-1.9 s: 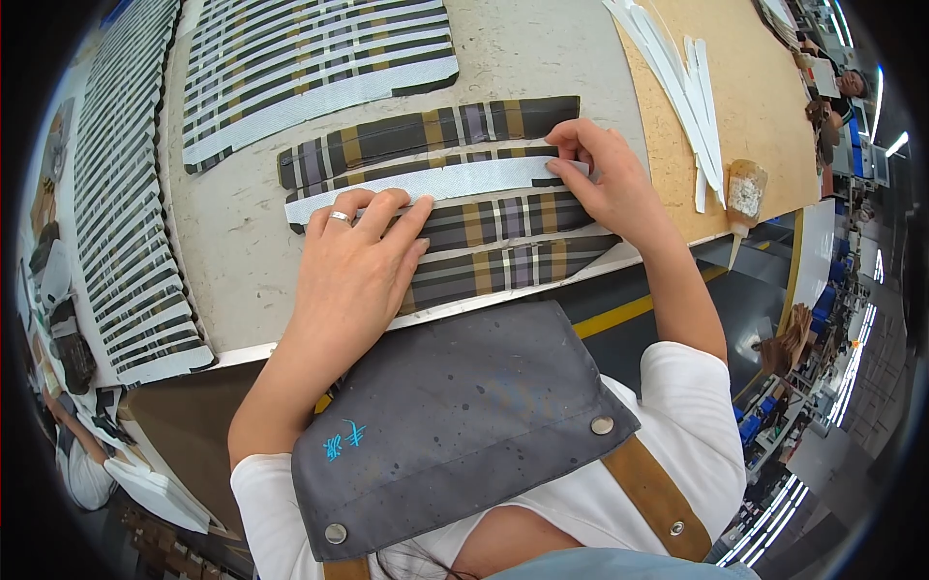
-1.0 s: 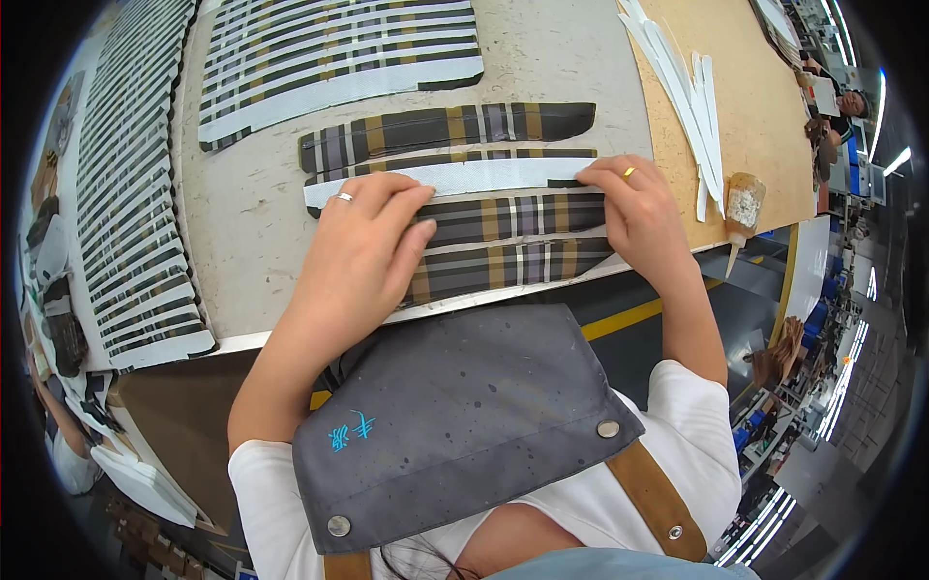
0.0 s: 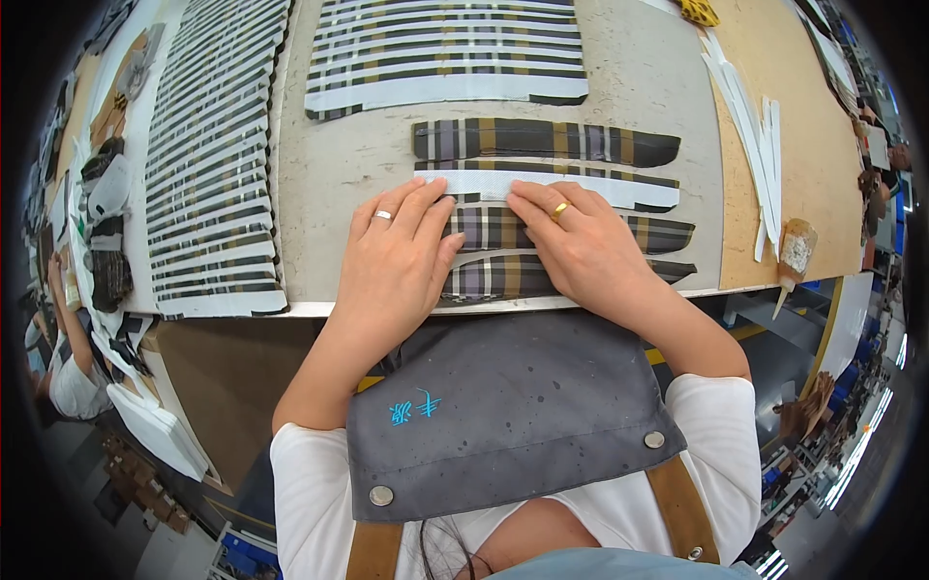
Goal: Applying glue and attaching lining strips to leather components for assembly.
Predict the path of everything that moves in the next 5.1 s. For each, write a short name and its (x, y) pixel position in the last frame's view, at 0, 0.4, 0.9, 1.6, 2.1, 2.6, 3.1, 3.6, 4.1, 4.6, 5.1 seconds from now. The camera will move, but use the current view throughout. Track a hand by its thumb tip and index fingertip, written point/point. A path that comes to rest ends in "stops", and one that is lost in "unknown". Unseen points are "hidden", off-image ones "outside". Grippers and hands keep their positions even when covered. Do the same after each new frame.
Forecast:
white lining strip: hidden hidden (735, 103) (665, 66) (671, 66) (733, 73) (903, 259) (523, 95) (524, 146) stops
white backing paper strip: hidden hidden (735, 103) (665, 66) (678, 96) (679, 103) (691, 120) (694, 113) stops
left hand: (446, 239)/(446, 206) (426, 199)/(430, 181) (460, 172)/(456, 158) (672, 134)/(665, 109) (664, 120)/(664, 98) (669, 122)/(656, 105) (701, 122)/(690, 92) (469, 82)/(481, 73) (455, 142)/(446, 134) stops
right hand: (542, 236)/(520, 200) (701, 172)/(703, 161) (740, 126)/(741, 132) (681, 95)/(682, 99) (675, 94)/(678, 102) (721, 92)/(719, 99) (873, 224)/(878, 217) (583, 114)/(593, 85) (583, 140)/(594, 138) stops

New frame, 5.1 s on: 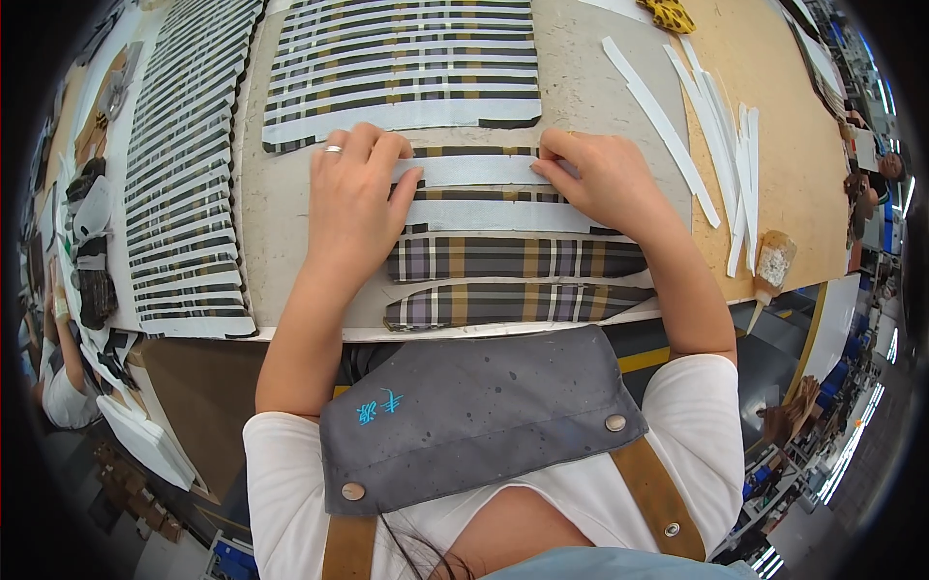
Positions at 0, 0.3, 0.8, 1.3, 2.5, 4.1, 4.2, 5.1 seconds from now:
plaid leather strip: (501, 212) (501, 212) (501, 212) (501, 212) (501, 212) (501, 212) (501, 212) (519, 205)
white lining strip: (479, 170) (491, 167) (500, 167) stops
left hand: (407, 172)/(399, 158) (476, 220)/(484, 181) (481, 223)/(494, 182) (480, 222)/(495, 183) (385, 212)/(391, 186) (446, 215)/(476, 181) (433, 214)/(464, 174) (482, 229)/(506, 182)
right hand: (541, 165)/(556, 160) (539, 167)/(554, 159) (601, 168)/(605, 150) (600, 171)/(599, 155) (490, 210)/(462, 177) (553, 215)/(530, 165) (606, 198)/(592, 150) (638, 198)/(636, 192)

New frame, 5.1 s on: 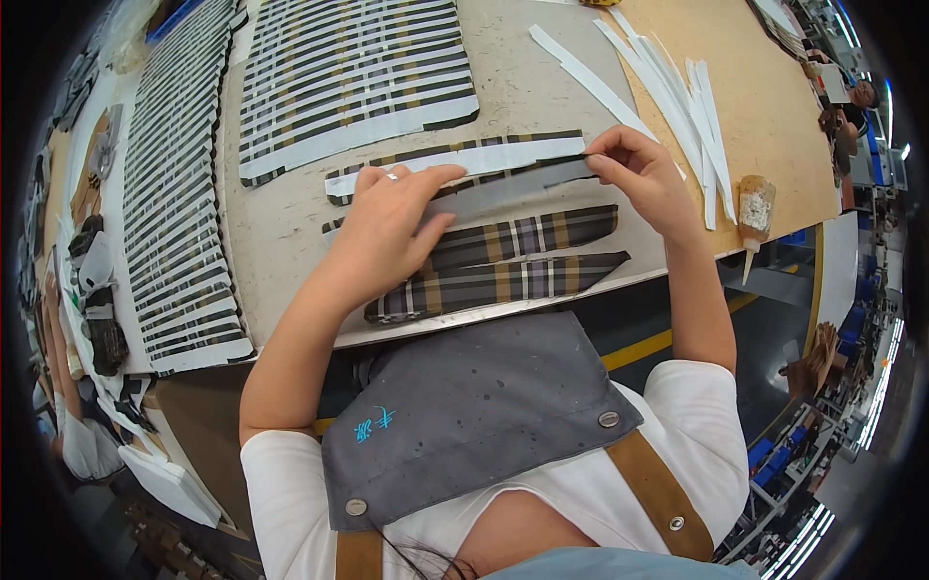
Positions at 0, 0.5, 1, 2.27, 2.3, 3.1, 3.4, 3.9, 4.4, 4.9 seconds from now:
plaid leather strip: (472, 194) (460, 182) (464, 178) (389, 174) (379, 172) (361, 165) stops
plaid leather strip: (457, 158) (452, 153) (455, 157) (381, 147) (372, 148) (356, 143) stops
white lining strip: (472, 199) (458, 184) (462, 184) (387, 178) (378, 177) (361, 169) stops
white lining strip: (457, 162) (452, 157) (453, 160) (381, 150) (371, 150) (356, 144) stops
plaid leather strip: (491, 242) (491, 242) (491, 242) (491, 242) (491, 242) (491, 242) (491, 242) (466, 248) (469, 196) (475, 183)
left hand: (444, 224)/(457, 176) (341, 204)/(334, 180) (355, 199)/(342, 176) (273, 202)/(267, 192) (269, 201)/(263, 190) (246, 190)/(239, 178) (230, 197)/(222, 183) (400, 265)/(398, 240) (371, 218)/(359, 210) (354, 225)/(347, 211)
right hand: (590, 167)/(588, 162) (578, 154)/(579, 150) (585, 157)/(586, 151) (520, 131)/(521, 129) (512, 129)/(514, 126) (483, 117)/(485, 102) (508, 112)/(517, 107) (532, 250)/(525, 225) (563, 182)/(569, 165) (584, 174)/(587, 156)

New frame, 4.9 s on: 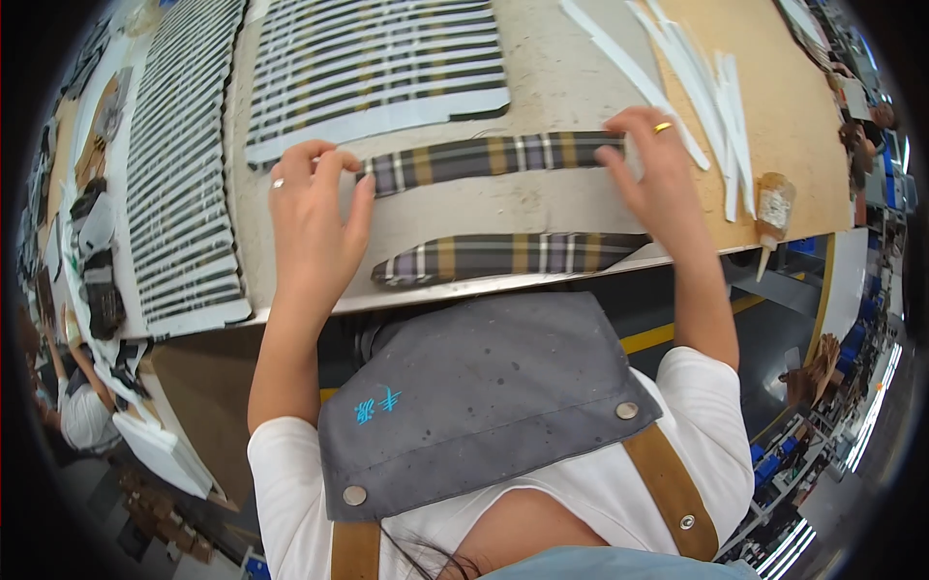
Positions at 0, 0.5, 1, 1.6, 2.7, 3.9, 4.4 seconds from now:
plaid leather strip: hidden (521, 251) (521, 248) (492, 253) (492, 200) stops
stack of plaid leather strips: (511, 254) (526, 259) (525, 256) (495, 264) (507, 258) stops
left hand: (362, 192)/(356, 176) (448, 282)/(450, 245) (442, 275)/(451, 251) (434, 269)/(440, 265) (358, 212)/(352, 200) (416, 250)/(413, 198) unknown
right hand: (603, 154)/(608, 135) (475, 280)/(468, 244) (478, 277)/(468, 252) (507, 277)/(508, 260) (627, 172)/(631, 154) (616, 173)/(618, 146) (625, 178)/(624, 156)

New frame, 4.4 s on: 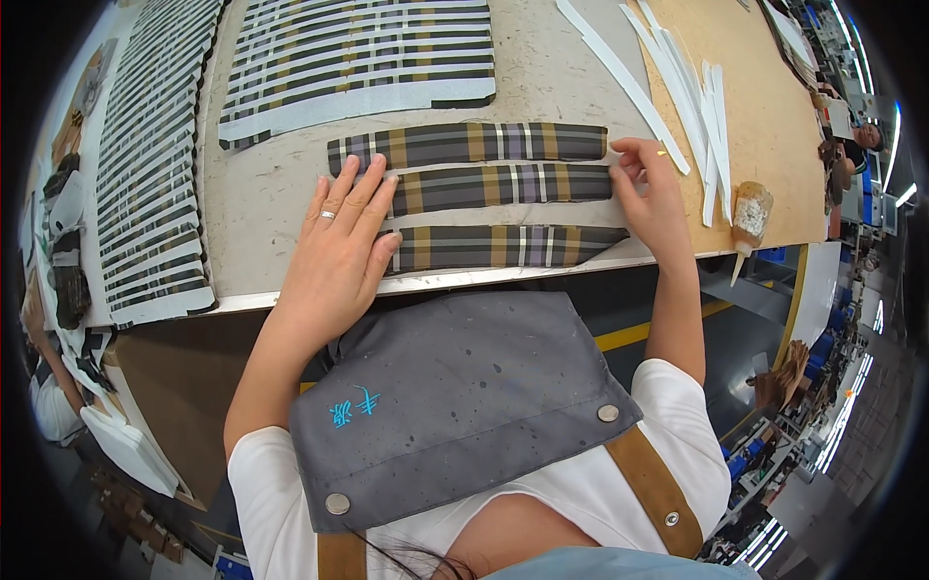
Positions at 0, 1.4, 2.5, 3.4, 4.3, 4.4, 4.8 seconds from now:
amber glue squeeze bottle: (750, 216) (750, 216) (746, 204) (666, 58) (571, 34) (562, 41) (504, 54)
right hand: (610, 175)/(611, 152) (607, 241)/(612, 225) (751, 169)/(765, 166) (711, 56)/(661, 42) (613, 60)/(565, 50) (602, 59)/(555, 47) (511, 84)/(510, 59)

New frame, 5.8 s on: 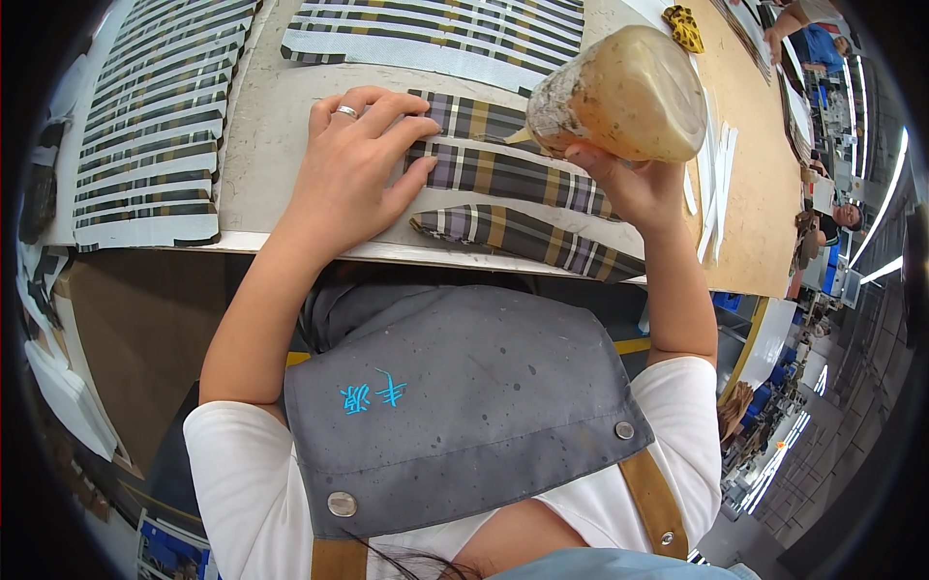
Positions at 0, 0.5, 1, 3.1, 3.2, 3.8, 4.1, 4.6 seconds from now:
amber glue squeeze bottle: (615, 99) (672, 139) (703, 136) (722, 163) (726, 165) (655, 88) (541, 63) (551, 91)
left hand: (420, 161)/(425, 133) (411, 161)/(424, 133) (412, 161)/(425, 133) (408, 160)/(419, 138) (406, 160)/(419, 137) (379, 188)/(407, 170) (380, 205)/(406, 182) (387, 205)/(412, 180)
right hand: (553, 156)/(586, 82) (619, 174)/(655, 123) (689, 152)/(690, 127) (703, 167)/(731, 153) (708, 168)/(736, 156) (670, 110)/(630, 77) (505, 114)/(524, 53) (496, 168)/(534, 62)

